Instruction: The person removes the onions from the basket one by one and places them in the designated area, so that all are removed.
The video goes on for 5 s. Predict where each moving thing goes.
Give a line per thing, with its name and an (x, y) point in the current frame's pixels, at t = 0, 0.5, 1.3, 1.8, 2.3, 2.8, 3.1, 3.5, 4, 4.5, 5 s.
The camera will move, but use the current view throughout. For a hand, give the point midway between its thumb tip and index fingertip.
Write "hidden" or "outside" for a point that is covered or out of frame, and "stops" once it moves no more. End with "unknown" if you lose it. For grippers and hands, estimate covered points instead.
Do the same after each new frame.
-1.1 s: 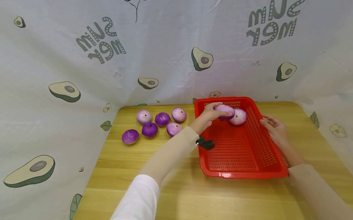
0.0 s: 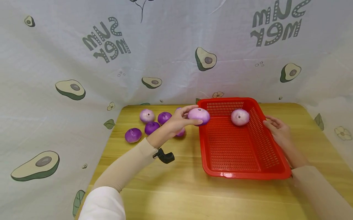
pale purple onion: (199, 117) (175, 125) (152, 141) (148, 144) stops
left hand: (207, 114) (182, 123) (158, 140) (154, 143) (154, 143) (153, 142) (152, 140) (153, 131) (166, 115) (189, 104) (213, 100)

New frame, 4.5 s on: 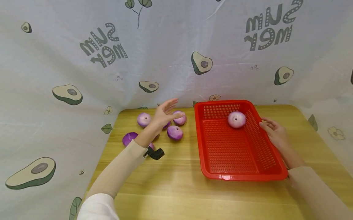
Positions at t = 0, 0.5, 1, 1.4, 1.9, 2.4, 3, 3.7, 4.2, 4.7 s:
left hand: (187, 106) (210, 103) (232, 104) (237, 107) (241, 111) (243, 115) (242, 116) (246, 120) (248, 121) (248, 116)

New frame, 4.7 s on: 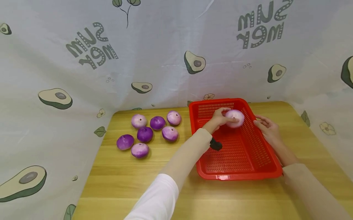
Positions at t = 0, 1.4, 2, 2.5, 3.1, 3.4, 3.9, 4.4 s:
pale purple onion: (234, 119) (203, 121) (173, 137) (164, 150) stops
left hand: (242, 115) (210, 118) (180, 133) (172, 146) (172, 150) (172, 149) (172, 149) (166, 140)

